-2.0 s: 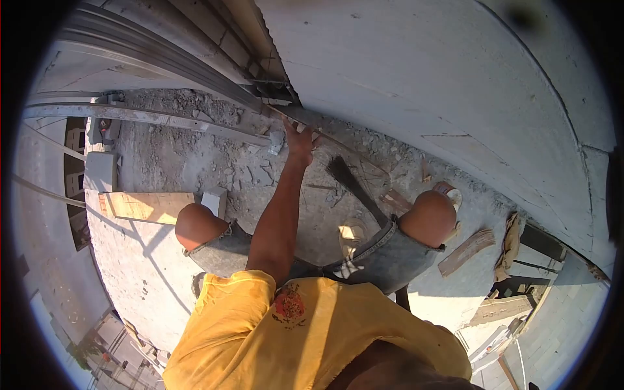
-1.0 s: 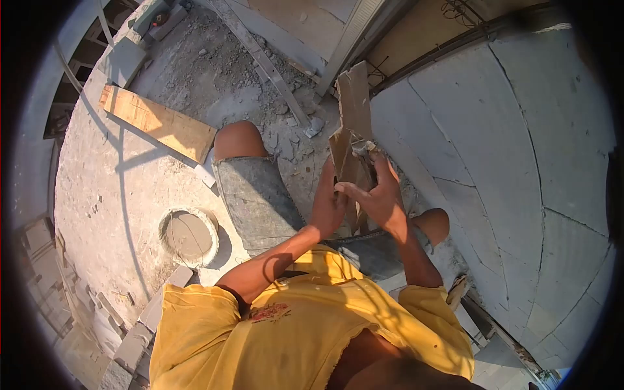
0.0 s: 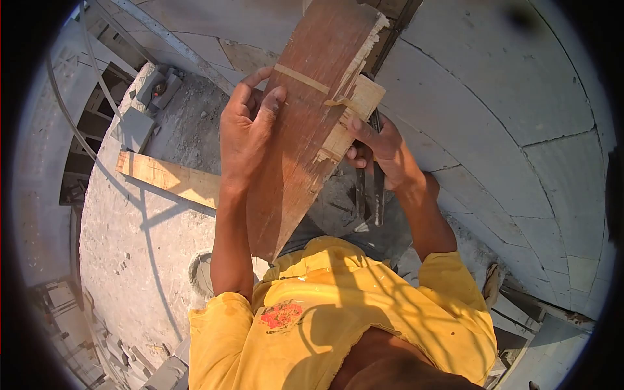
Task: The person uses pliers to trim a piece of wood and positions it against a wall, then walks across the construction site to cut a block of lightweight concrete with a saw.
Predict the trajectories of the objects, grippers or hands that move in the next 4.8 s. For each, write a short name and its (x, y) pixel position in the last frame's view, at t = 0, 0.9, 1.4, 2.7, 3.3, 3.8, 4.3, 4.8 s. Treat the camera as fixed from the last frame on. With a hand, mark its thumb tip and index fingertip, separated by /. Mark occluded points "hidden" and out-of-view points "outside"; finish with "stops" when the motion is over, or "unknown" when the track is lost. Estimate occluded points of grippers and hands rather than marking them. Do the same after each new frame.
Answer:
reddish-brown plywood piece: (307, 122) (246, 194) (254, 200) (275, 218) (243, 199) (241, 203) (241, 209) (249, 223)
long-handled pliers: (371, 168) (329, 210) (316, 216) (309, 219) (309, 201) (301, 206) (291, 210) (272, 231)
left hand: (286, 92)/(273, 72) (241, 161)/(234, 156) (250, 167)/(241, 164) (271, 197)/(280, 201) (236, 165)/(231, 170) (230, 169)/(226, 167) (229, 181)/(223, 180) (242, 204)/(253, 206)
right hand: (352, 118)/(343, 120) (345, 230)/(330, 205) (337, 233)/(319, 207) (312, 225)/(306, 213) (326, 218)/(314, 192) (322, 227)/(308, 199) (304, 227)/(293, 202) (284, 235)/(268, 222)

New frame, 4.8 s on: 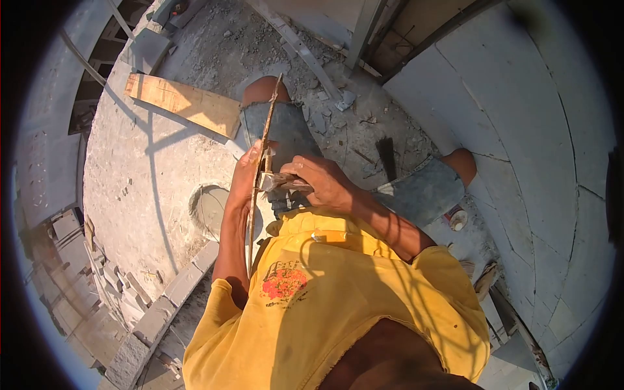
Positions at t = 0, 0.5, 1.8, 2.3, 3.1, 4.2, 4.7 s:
reddish-brown plywood piece: (260, 166) (222, 153) (248, 164) (253, 156) (216, 130) (245, 152) (246, 153)
long-handled pliers: (288, 181) (318, 159) (309, 161) (309, 152) (338, 131) (321, 149) (318, 154)
left hand: (255, 142)/(269, 145) (203, 117)/(201, 113) (234, 125)/(228, 120) (231, 120)/(233, 118) (186, 107)/(190, 106) (228, 118)/(227, 118) (226, 121)/(224, 120)
right hand: (301, 188)/(284, 171) (335, 177)/(325, 150) (316, 178)/(313, 162) (323, 169)/(321, 150) (343, 147)/(347, 133) (327, 165)/(324, 137) (323, 174)/(321, 146)

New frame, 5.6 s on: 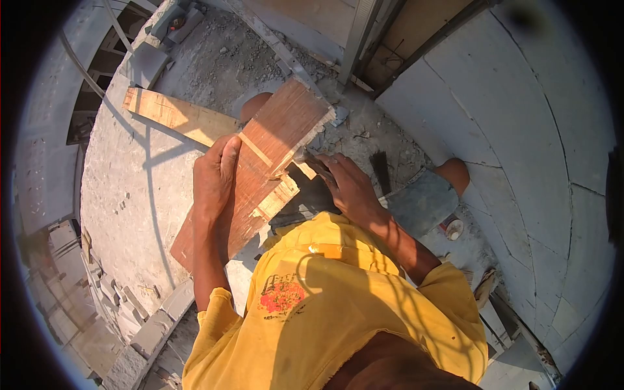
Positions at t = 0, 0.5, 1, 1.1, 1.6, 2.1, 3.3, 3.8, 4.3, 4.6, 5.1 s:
reddish-brown plywood piece: (255, 174) (261, 169) (145, 178) (142, 180) (284, 100) (397, 133) (394, 123) stops
long-handled pliers: (317, 167) (324, 167) (473, 211) (459, 239) (404, 275) hidden hidden hidden hidden hidden hidden
left hand: (234, 141)/(238, 136) (243, 134)/(253, 139) (116, 151)/(119, 126) (82, 164)/(87, 119) (249, 68)/(257, 67) (375, 121)/(375, 121) (389, 115)/(379, 108) (384, 109)/(366, 98) (391, 112)/(371, 102) (391, 109)/(373, 101) (393, 108)/(376, 103)
right hand: (328, 179)/(321, 157) (332, 179)/(326, 160) (459, 218)/(464, 213) (447, 247)/(457, 245) (488, 227)/(496, 224) (440, 184)/(439, 174) (432, 162)/(431, 158) (426, 153)/(425, 149) (429, 159)/(432, 156) (430, 156)/(434, 154) (435, 160)/(438, 158)

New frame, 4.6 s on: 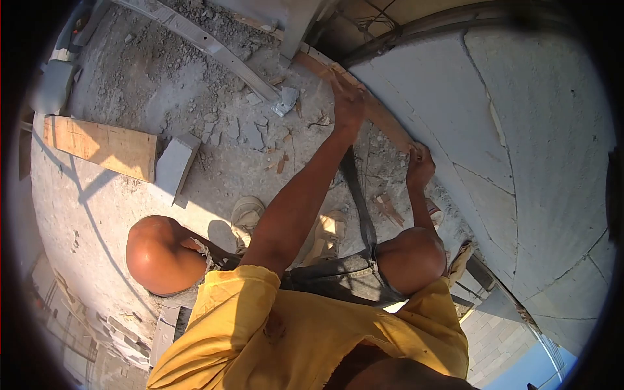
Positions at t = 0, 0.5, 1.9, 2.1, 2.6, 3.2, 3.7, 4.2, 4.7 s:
left hand: (362, 93)/(335, 78) (367, 91)/(339, 80) (363, 90)/(337, 78) (366, 93)/(340, 79) (330, 73)/(333, 48) (341, 71)/(328, 56) (334, 73)/(330, 57) (330, 75)/(335, 68) (345, 71)/(341, 65)
right hand: (412, 149)/(417, 145) (418, 154)/(421, 150) (424, 157)/(426, 159) (421, 160)/(425, 161) (420, 154)/(425, 157) (421, 153)/(425, 157) (420, 153)/(422, 153) (421, 159)/(424, 155) (422, 203)/(426, 198)

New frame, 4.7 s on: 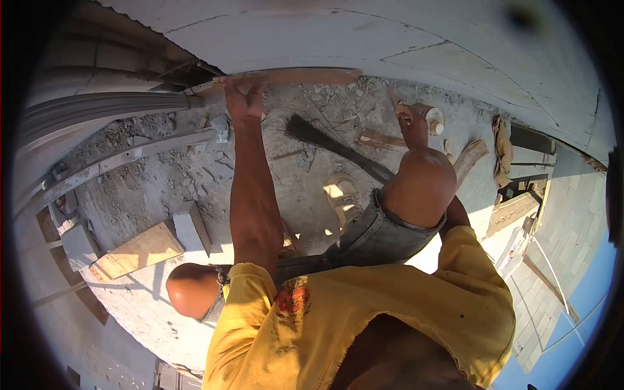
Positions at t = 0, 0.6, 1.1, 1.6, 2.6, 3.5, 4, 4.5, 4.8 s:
reddish-brown plywood piece: (278, 78) (278, 75) (266, 72) (279, 76) hidden (266, 78) (258, 80) (255, 79) (260, 71)
long-handled pliers: hidden (434, 203) (434, 203) (423, 191) (360, 101) (312, 118) (324, 125) (169, 195) (135, 196)
left hand: (227, 78)/(227, 73) (257, 83)/(243, 77) (232, 73)/(244, 74) (235, 74)/(243, 73) unknown
right hand: (399, 116)/(400, 108) (411, 197)/(414, 191) (388, 221)/(410, 205) (402, 206)/(406, 202) (336, 124)/(344, 111) (333, 121)/(338, 121) (340, 129)/(344, 124) (255, 178)/(237, 152) (197, 169)/(179, 153)

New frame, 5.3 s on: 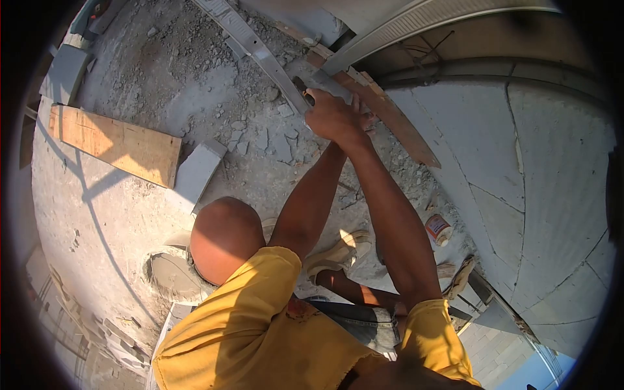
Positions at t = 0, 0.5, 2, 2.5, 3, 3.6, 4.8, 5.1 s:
reddish-brown plywood piece: (385, 109) (385, 112) (398, 118) (384, 109) (382, 109) (383, 110) (402, 121) (401, 120)
long-handled pliers: (305, 93) (304, 88) (415, 187) (396, 183) (401, 195) (393, 205) (414, 195) (413, 188)
left hand: (373, 113)/(355, 96) (375, 111)/(355, 95) (373, 105)/(367, 89) (362, 96)/(361, 94) (357, 94)/(360, 93) (314, 53)/(319, 52) (343, 72)/(347, 75) (338, 75)/(351, 76)
right hand: (313, 108)/(315, 88) (307, 102)/(314, 89) (398, 202)/(409, 189) (381, 197)/(391, 185) (388, 203)/(397, 195) (382, 215)/(390, 204) (399, 201)/(406, 196) (395, 200)/(404, 192)

